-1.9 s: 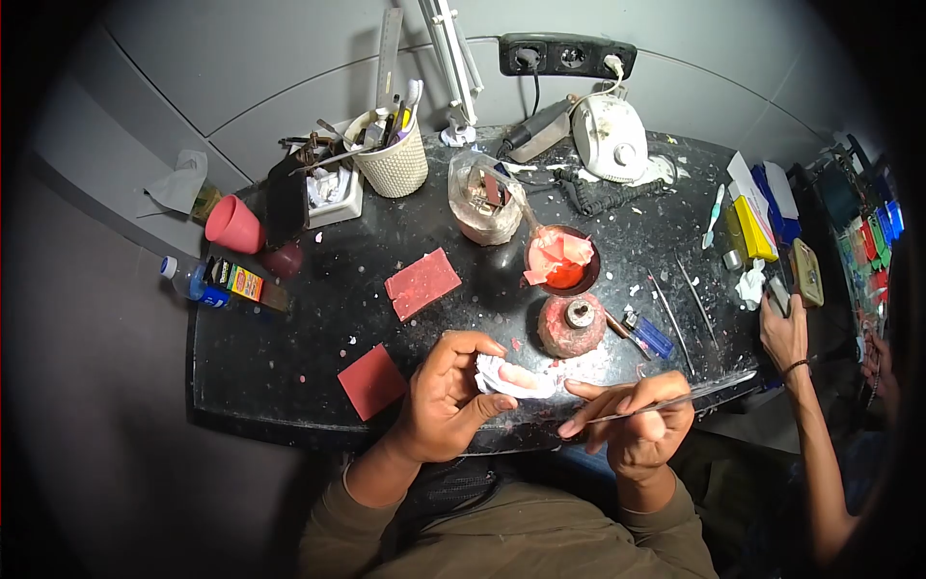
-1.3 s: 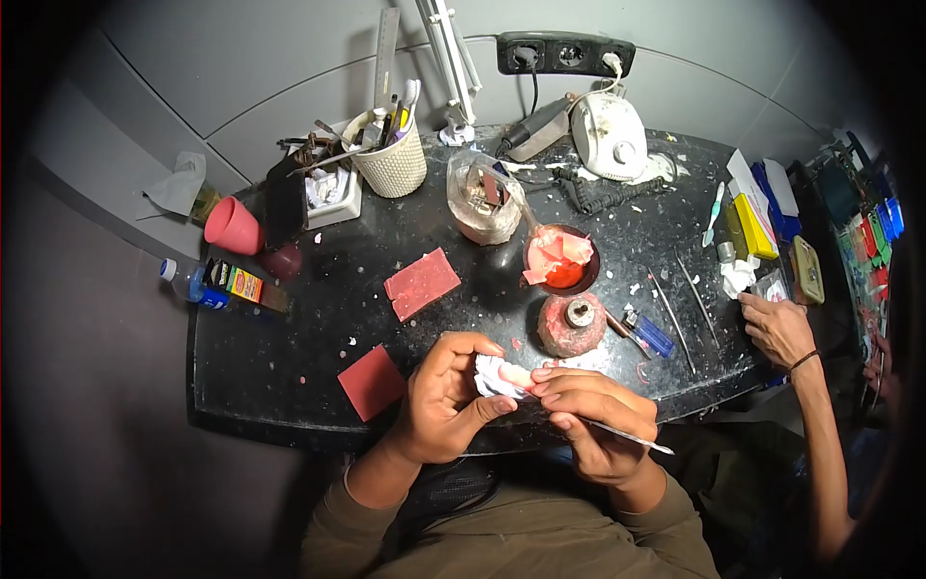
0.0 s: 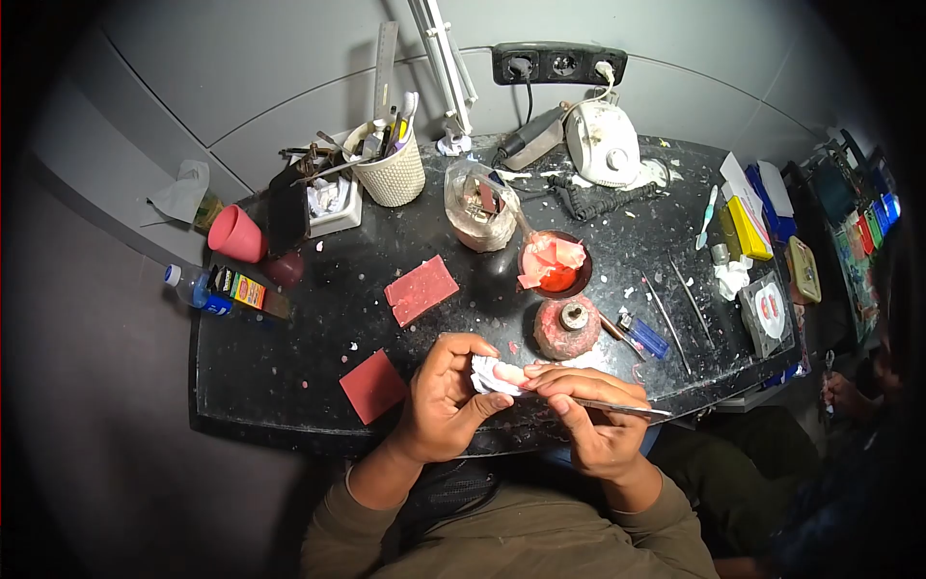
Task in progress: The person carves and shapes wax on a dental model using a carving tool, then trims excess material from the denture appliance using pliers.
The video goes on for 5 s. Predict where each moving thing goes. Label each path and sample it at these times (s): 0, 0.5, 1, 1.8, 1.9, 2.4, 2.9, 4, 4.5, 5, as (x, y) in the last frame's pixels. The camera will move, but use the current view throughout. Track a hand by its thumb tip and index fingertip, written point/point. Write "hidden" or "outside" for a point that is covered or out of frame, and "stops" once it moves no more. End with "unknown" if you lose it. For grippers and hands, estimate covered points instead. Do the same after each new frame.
white dental model with pink wax: (499, 376) (502, 389) (485, 399) (469, 369) (469, 368) (477, 364) (474, 363) (463, 352) (434, 320) (450, 332)
flat metal wax carving knife: (605, 407) (662, 387) (594, 453) (610, 457) (614, 446) (616, 407) (614, 387) (567, 400) stops
pink denture appliance with plaster: hidden hidden hidden (846, 442) (846, 442) (846, 442) (846, 442) (846, 442) (846, 442) (811, 438)
left hand: (509, 396)/(493, 349) (496, 395)/(500, 345) (471, 365)/(508, 362) (452, 329)/(477, 316) (449, 330)/(474, 319) (470, 346)/(482, 311) (468, 343)/(473, 303) (455, 330)/(454, 293) (440, 315)/(428, 288) (463, 331)/(448, 306)
right hand: (551, 395)/(544, 387) (645, 406)/(619, 397) (523, 426)/(522, 399) (557, 441)/(558, 411) (569, 442)/(568, 411) (593, 418)/(578, 410) (591, 407)/(576, 408) (648, 489)/(669, 462) (769, 412)/(779, 399) (760, 412)/(763, 393)

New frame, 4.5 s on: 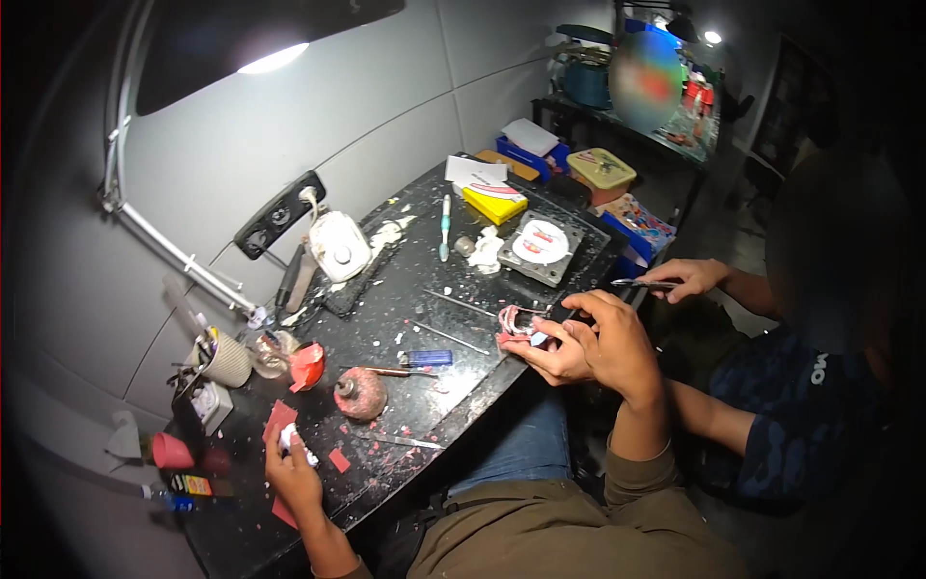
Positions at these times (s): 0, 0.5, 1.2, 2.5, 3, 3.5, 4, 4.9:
pink denture appliance with plaster: (519, 326) (504, 336) (481, 352) (454, 398) (478, 447) (444, 484) (420, 479) (413, 461)
metal pliers: (645, 284) (645, 284) (645, 284) (645, 284) (645, 284) (601, 231) (585, 220) (654, 225)
left hand: (291, 435)/(278, 423) (304, 437)/(289, 427) (425, 400)/(414, 383) (444, 406)/(417, 373) (488, 459)/(456, 421) (419, 470)/(455, 435) (390, 467)/(426, 432) (339, 456)/(405, 407)
right hand: (572, 321)/(573, 304) (562, 329)/(553, 314) (516, 366)/(518, 346) (491, 383)/(481, 384) (498, 417)/(488, 417) (610, 237)/(615, 218) (594, 236)/(602, 211) (636, 252)/(624, 267)

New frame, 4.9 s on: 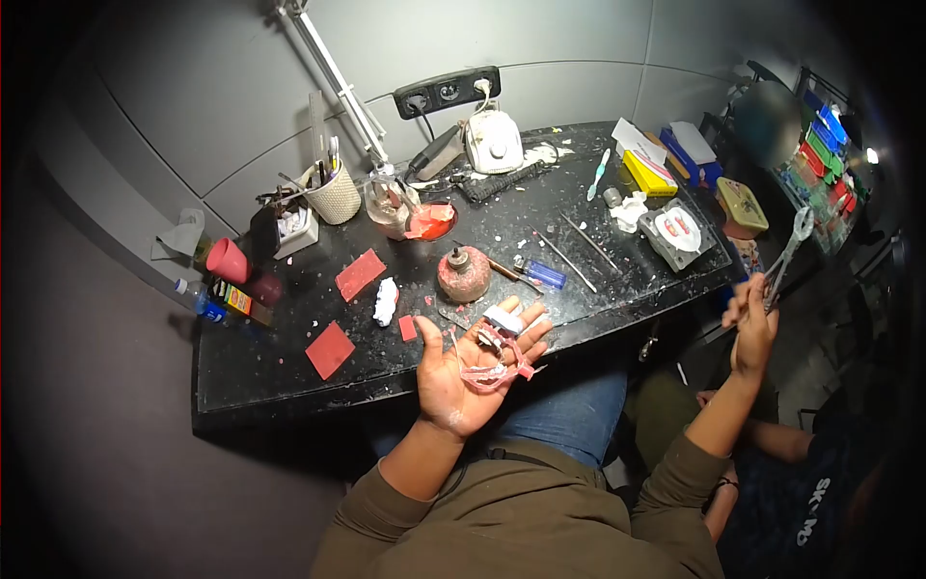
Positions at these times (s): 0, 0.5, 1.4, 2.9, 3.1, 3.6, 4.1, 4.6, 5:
pink denture appliance with plaster: (496, 353) (442, 336) (397, 379) (387, 382) (390, 384) (394, 393) (389, 388) (384, 399) (384, 395)
metal pliers: (784, 261) (543, 360) (469, 419) (492, 398) (462, 421) (466, 430) (467, 430) (455, 437) (454, 437)
left hand: (430, 314)/(516, 298) (428, 350)/(449, 304) (400, 404)/(401, 359) (349, 354)/(377, 334) (366, 364)/(384, 341) (384, 394)/(396, 377) (386, 390)/(396, 376) (382, 394)/(389, 383) (387, 402)/(395, 384)
right hand: (757, 280)/(741, 288) (557, 417)/(528, 367) (504, 459)/(469, 420) (519, 467)/(479, 400) (509, 479)/(462, 421) (514, 482)/(463, 432) (501, 482)/(451, 445) (498, 501)/(457, 479) (495, 494)/(448, 471)

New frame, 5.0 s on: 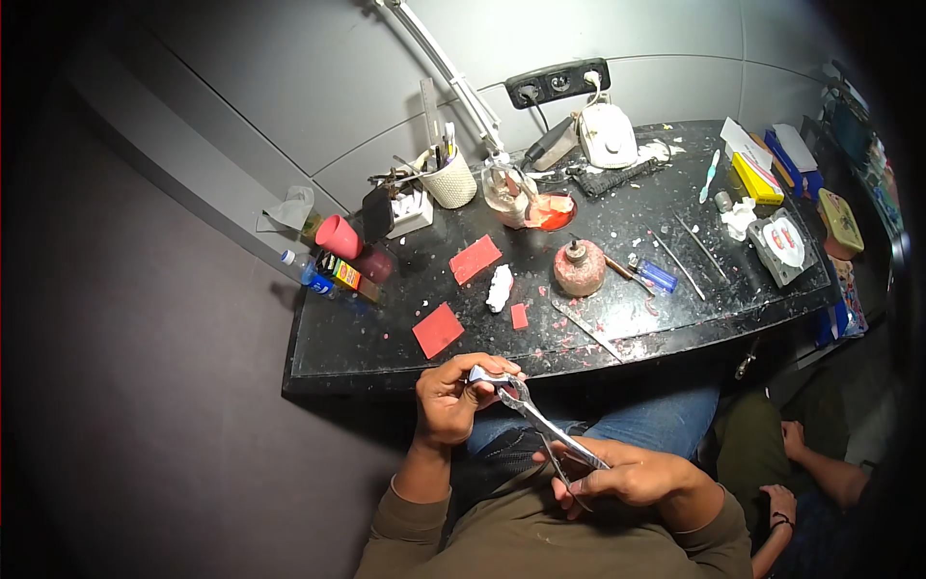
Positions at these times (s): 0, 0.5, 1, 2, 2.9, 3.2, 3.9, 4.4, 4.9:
pink denture appliance with plaster: (491, 379) (489, 382) (487, 385) (462, 364) (493, 376) (490, 379) (492, 374) (478, 368) (485, 390)
metal pliers: (550, 430) (551, 432) (551, 432) (558, 408) (550, 424) (549, 426) (550, 420) (553, 413) (542, 441)
left hand: (493, 386)/(502, 370) (494, 388)/(501, 376) (494, 392)/(500, 379) (440, 331)/(463, 329) (493, 378)/(500, 362) (492, 382)/(499, 366) (493, 367)/(501, 354) (451, 353)/(478, 328) (489, 420)/(501, 371)
right hand: (577, 493)/(536, 463) (585, 491)/(543, 461) (587, 490)/(546, 464) (570, 457)/(551, 413) (569, 474)/(555, 475) (569, 473)/(555, 474) (560, 473)/(541, 462) (571, 485)/(551, 408) (589, 499)/(538, 441)

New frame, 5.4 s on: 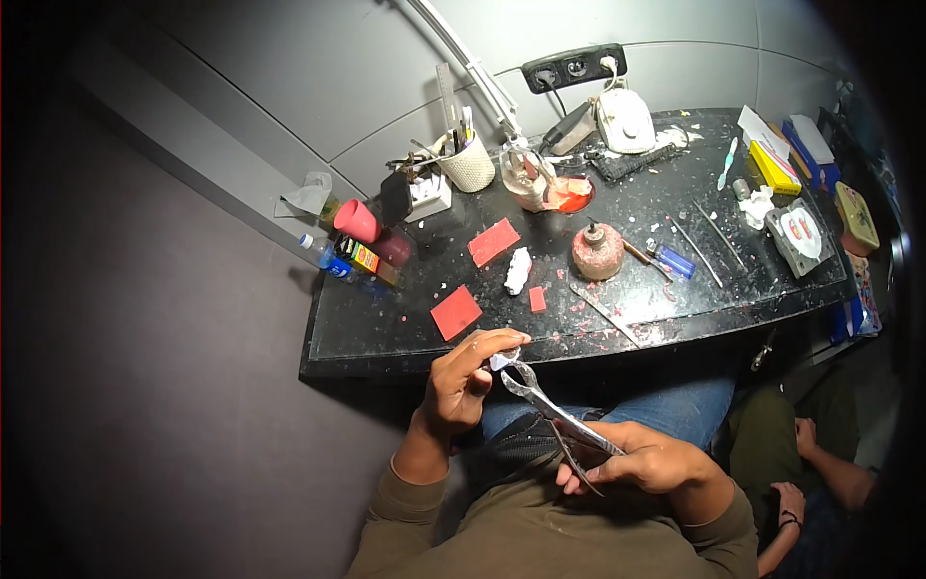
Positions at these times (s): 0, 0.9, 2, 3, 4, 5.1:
pink denture appliance with plaster: (502, 360) (513, 362) (523, 348) (524, 332) (475, 383) (496, 359)
metal pliers: (557, 414) (561, 408) (566, 400) (575, 392) (621, 389) (587, 399)
left hand: (495, 379)/(517, 341) (515, 376)/(520, 339) (517, 359)/(529, 330) (530, 331)/(539, 325) (404, 366)/(481, 358) (468, 327)/(513, 316)
right hand: (594, 478)/(552, 441) (590, 470)/(562, 402) (575, 449)/(568, 442) (594, 450)/(579, 385) (646, 450)/(607, 400) (614, 447)/(579, 414)

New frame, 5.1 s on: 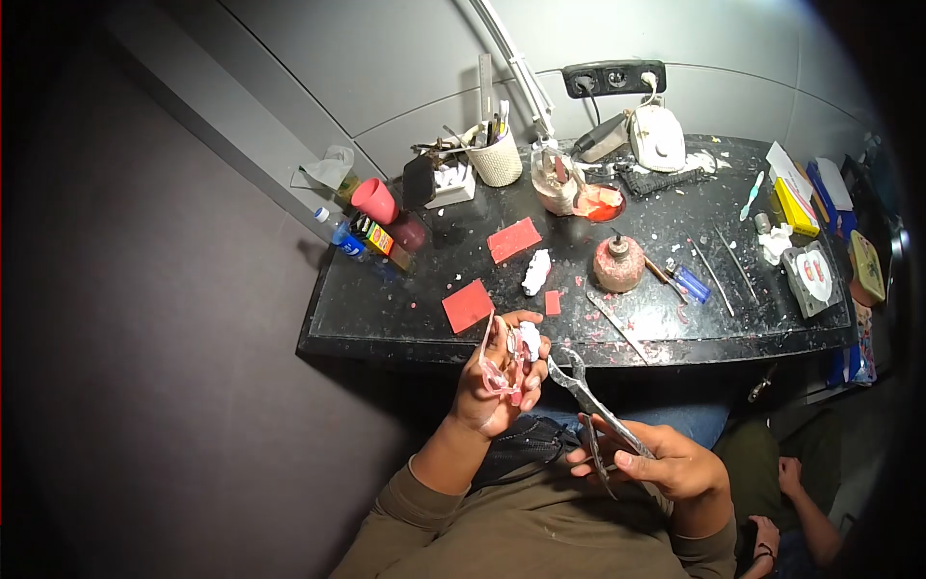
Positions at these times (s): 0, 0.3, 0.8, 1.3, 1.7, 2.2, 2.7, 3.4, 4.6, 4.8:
pink denture appliance with plaster: (511, 359) (528, 359) (529, 372) (526, 379) (529, 368) (528, 376) (530, 375) (529, 367) (535, 375) (530, 379)
metal pliers: (596, 410) (590, 409) (583, 412) stops
left hand: (487, 323)/(532, 317) (499, 324)/(531, 322) (499, 348)/(554, 325) (516, 371)/(551, 350) (521, 374)/(544, 331) (543, 385)/(550, 350) (547, 378)/(552, 356) (541, 369)/(549, 347) (524, 343)/(544, 333) (532, 351)/(548, 339)
right hand: (618, 460)/(586, 423) (617, 460)/(581, 431) (609, 459)/(574, 434) (613, 458)/(580, 455) (603, 454)/(575, 448) (601, 464)/(575, 439) (596, 463)/(576, 466) (593, 457)/(572, 458) (606, 453)/(578, 439) (601, 455)/(575, 444)

